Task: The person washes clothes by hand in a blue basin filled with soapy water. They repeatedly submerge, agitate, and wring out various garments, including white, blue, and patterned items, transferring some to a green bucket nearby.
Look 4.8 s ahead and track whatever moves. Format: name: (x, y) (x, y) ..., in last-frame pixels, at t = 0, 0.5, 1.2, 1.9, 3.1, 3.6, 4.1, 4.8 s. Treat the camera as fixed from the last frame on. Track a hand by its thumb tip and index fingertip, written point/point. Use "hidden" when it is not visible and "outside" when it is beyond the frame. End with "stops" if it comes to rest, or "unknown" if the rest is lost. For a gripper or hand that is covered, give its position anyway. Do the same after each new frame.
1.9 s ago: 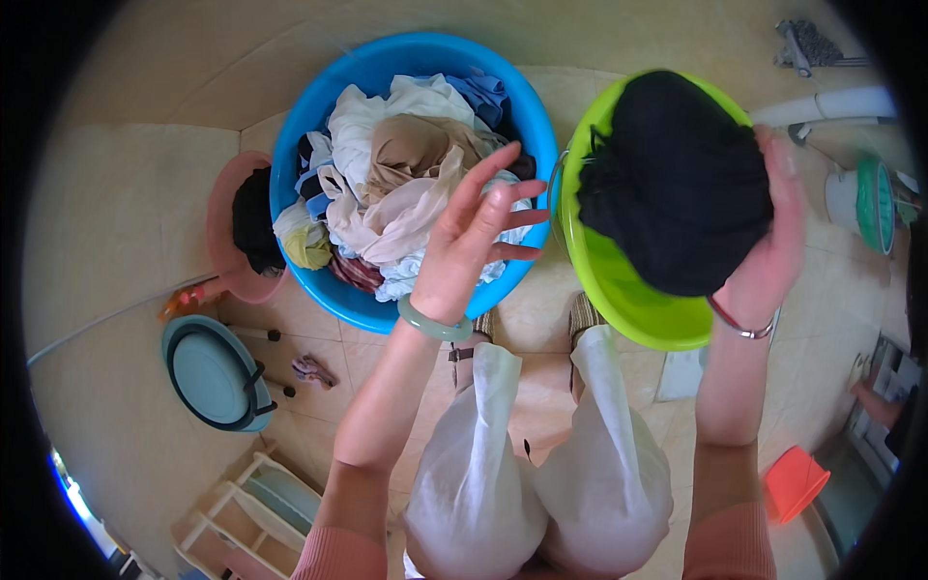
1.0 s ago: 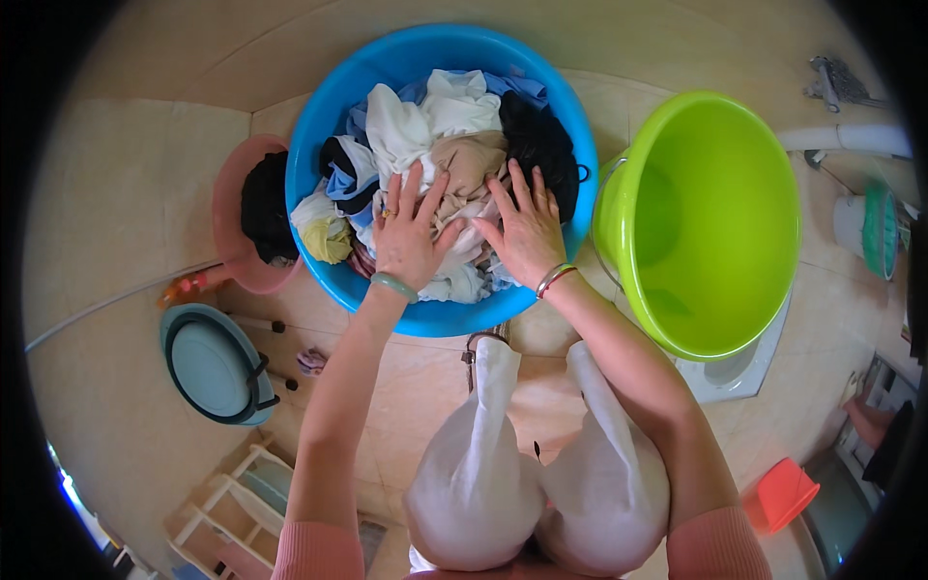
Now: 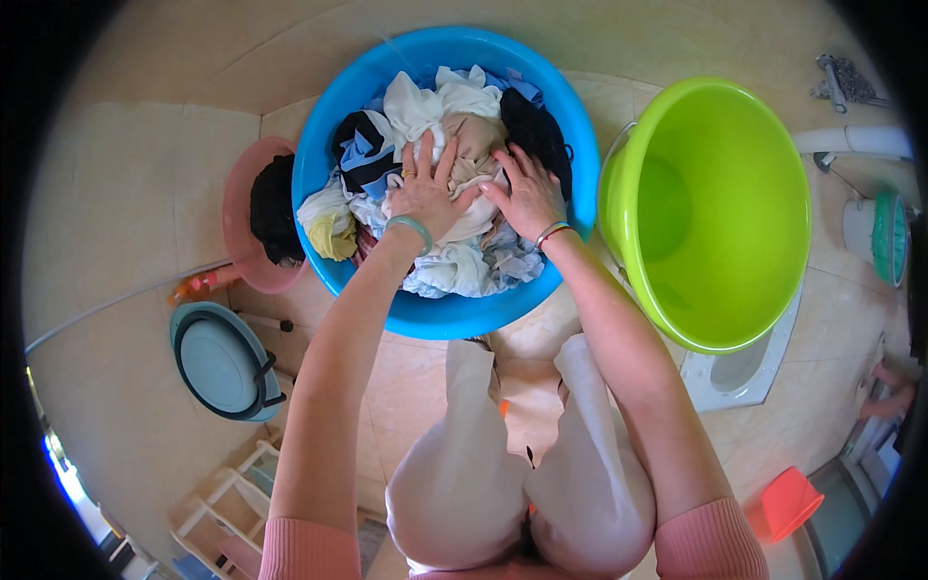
white garment: (428, 101) (428, 101) (428, 101) (429, 139) (447, 125) (431, 115) (438, 174) (446, 166)
blue and navy striped garment: (365, 151) (365, 151) (365, 151) (382, 148) (376, 131) (355, 125) (332, 122) (332, 122)
beige garment: (476, 142) (476, 142) (476, 142) (476, 142) (461, 135) (450, 138) (431, 158) (392, 203)
right hand: (484, 187)/(498, 150) (487, 188)/(501, 150) (497, 186)/(508, 154) (429, 125)/(452, 115) (452, 86)/(473, 97) (447, 94)/(469, 95) (470, 235)/(491, 206) (481, 194)/(496, 173)

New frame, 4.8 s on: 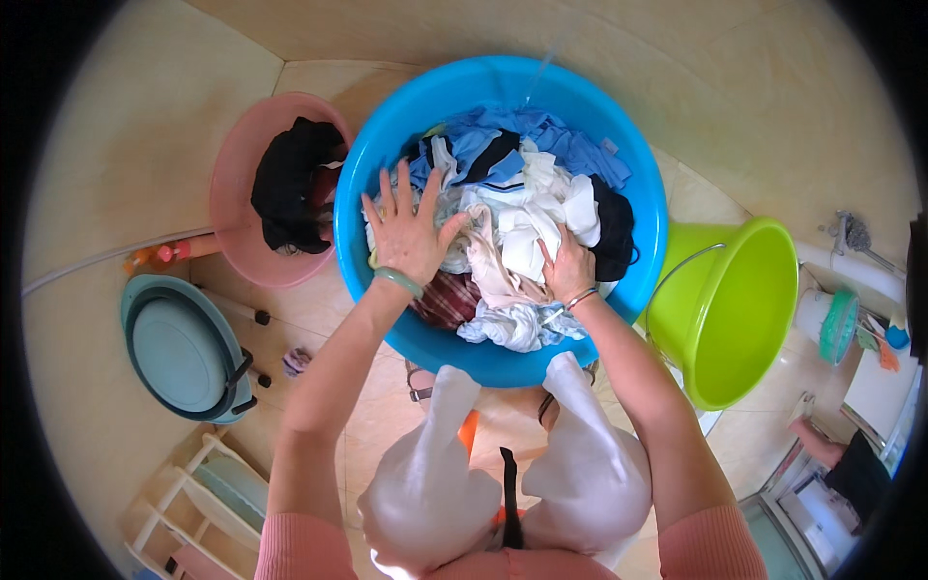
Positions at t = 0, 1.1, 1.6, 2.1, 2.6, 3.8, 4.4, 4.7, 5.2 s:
white garment: (539, 220) (575, 224) (442, 231) (442, 231) (442, 231) (442, 231) (442, 231) (442, 231) (464, 239)
blue and navy striped garment: (500, 152) (500, 152) (457, 142) (463, 143) (507, 178) (562, 231) (585, 266) (588, 260) (584, 249)
left hand: (461, 219)/(438, 170) (463, 233)/(437, 190) (452, 235)/(439, 196) (453, 234)/(444, 192) (454, 231)/(438, 196) (460, 232)/(447, 189) (459, 230)/(446, 188) (456, 229)/(446, 187) (524, 268)/(528, 218)
right hand: (535, 242)/(554, 224) (598, 244)/(610, 219) (486, 136)/(496, 114) (479, 129)/(505, 120) (547, 193)/(562, 198) (479, 152)/(497, 148) (586, 217)/(602, 187) (572, 203)/(592, 183) (566, 278)/(582, 243)

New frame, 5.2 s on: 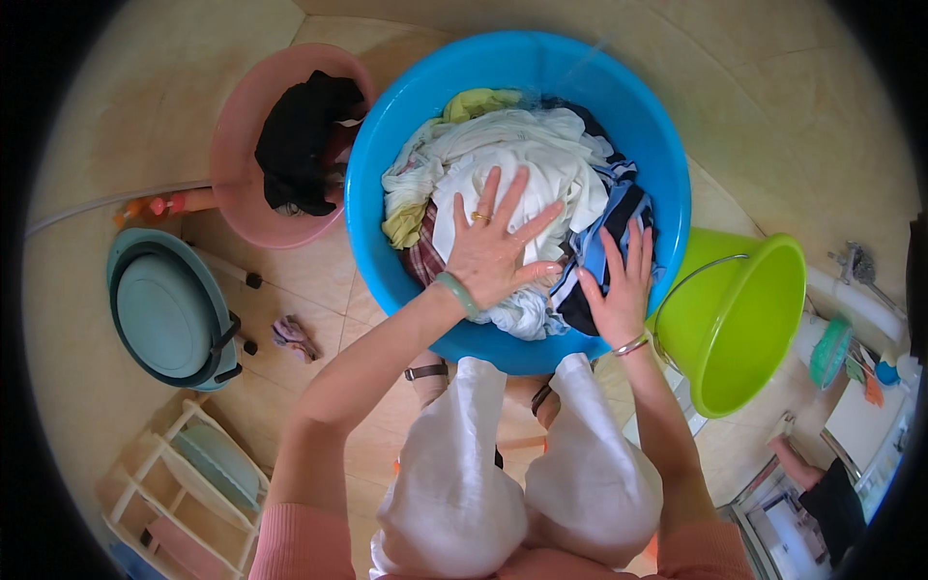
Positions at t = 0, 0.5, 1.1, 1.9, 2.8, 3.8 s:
white garment: (500, 210) (515, 161) (496, 173) (479, 174) (466, 158) (454, 174)
blue and navy striped garment: (606, 239) (607, 230) (607, 230) (604, 237) (618, 223) (618, 223)
left hand: (544, 252)/(556, 200) (445, 199)/(439, 172) (448, 230)/(434, 203) (516, 210)/(500, 195) (510, 177)/(497, 150) (513, 162)/(496, 134)
right hand: (585, 268)/(605, 233) (588, 221)/(602, 199) (588, 218)/(602, 197) (588, 205)/(603, 191) (549, 121)/(555, 121) (544, 172)/(557, 138)

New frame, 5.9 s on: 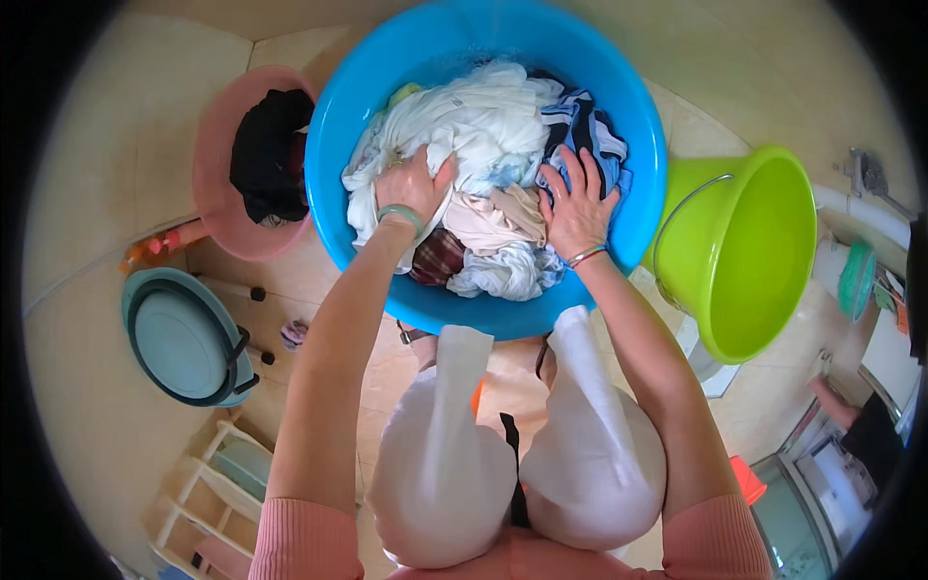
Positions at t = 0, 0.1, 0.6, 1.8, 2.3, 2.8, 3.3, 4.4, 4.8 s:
white garment: (442, 152) (447, 153) (435, 183) (444, 205) (411, 208) stops
pale pink garment: (476, 222) (476, 222) (476, 222) (481, 217) (508, 64) (480, 163) (468, 167) (453, 85) (461, 85)
left hand: (455, 162)/(426, 156) (454, 161)/(424, 151) (461, 222)/(433, 227) (435, 181)/(420, 143) (443, 127)/(487, 116) (400, 165)/(415, 158) (373, 176)/(376, 161) (442, 86)/(413, 81) (439, 96)/(434, 95)
right hand: (545, 194)/(545, 174) (546, 194)/(547, 174) (548, 197)/(548, 176) (512, 228)/(512, 219) (648, 55)/(626, 32) (576, 146)/(577, 124) (579, 173)/(570, 111) (474, 71)/(506, 73) (492, 74)/(507, 76)

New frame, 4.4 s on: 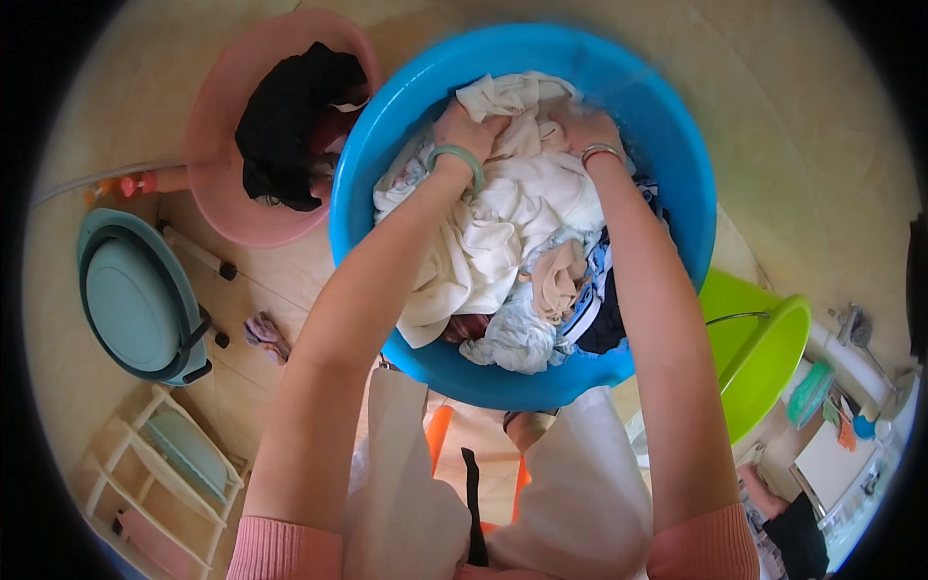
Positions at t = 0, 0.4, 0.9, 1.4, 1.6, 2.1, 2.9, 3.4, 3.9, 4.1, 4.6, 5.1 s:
pale pink garment: (522, 116) (525, 119) (570, 137) (555, 134) (553, 135) (537, 128) (548, 135) (547, 146) (569, 140) (545, 133) (529, 111) (565, 151)
left hand: (512, 115)/(479, 93) (497, 119)/(490, 114) (550, 109)/(556, 108) (524, 121)/(555, 120) (513, 126)/(549, 125) (499, 127)/(537, 121) (512, 123)/(545, 126) (515, 125)/(554, 126) (494, 107)/(516, 111) (520, 109)/(502, 84) (532, 122)/(523, 92) (525, 162)/(526, 141)
right hand: (548, 109)/(575, 122) (562, 118)/(573, 125) (586, 153)/(587, 128) (530, 97)/(546, 102) (514, 150)/(524, 146) (518, 129)/(531, 130) (528, 145)/(541, 142) (522, 178)/(536, 158) (647, 138)/(643, 130) (625, 124)/(620, 116) (556, 115)/(567, 124) (611, 149)/(617, 119)

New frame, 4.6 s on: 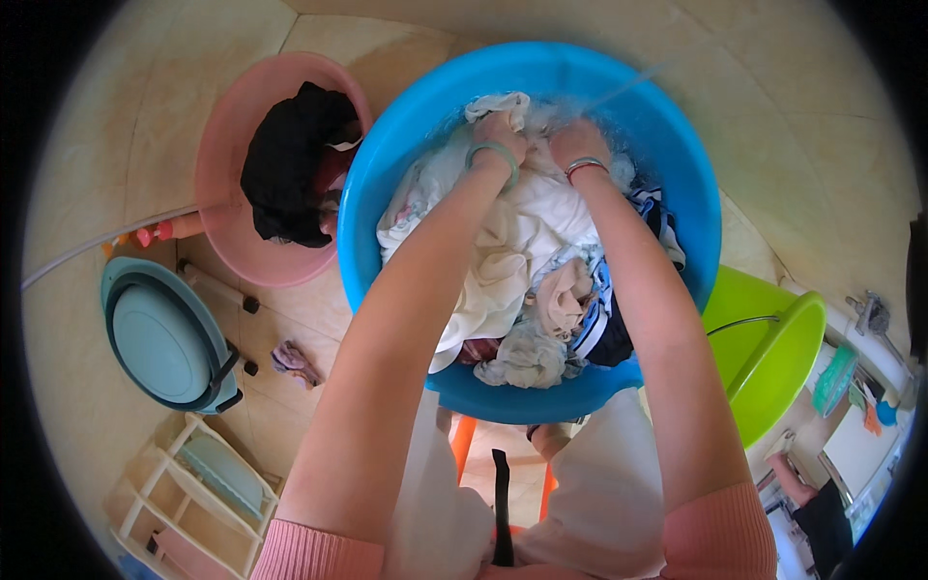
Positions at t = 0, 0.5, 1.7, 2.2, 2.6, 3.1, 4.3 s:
pale pink garment: (522, 123) (558, 167) (601, 300) (638, 305) (650, 319) (644, 307) (722, 350)
left hand: (525, 136)/(512, 107) (514, 186)/(515, 163) (636, 325)/(621, 278) (633, 280)/(692, 316) (651, 363)/(669, 369) (638, 352)/(639, 332) (734, 425)/(730, 300)
right hand: (547, 126)/(560, 132) (601, 161)/(605, 127) (625, 219)/(599, 202) (730, 281)/(674, 229) (675, 261)/(660, 191) (703, 232)/(674, 284) (730, 316)/(705, 270)

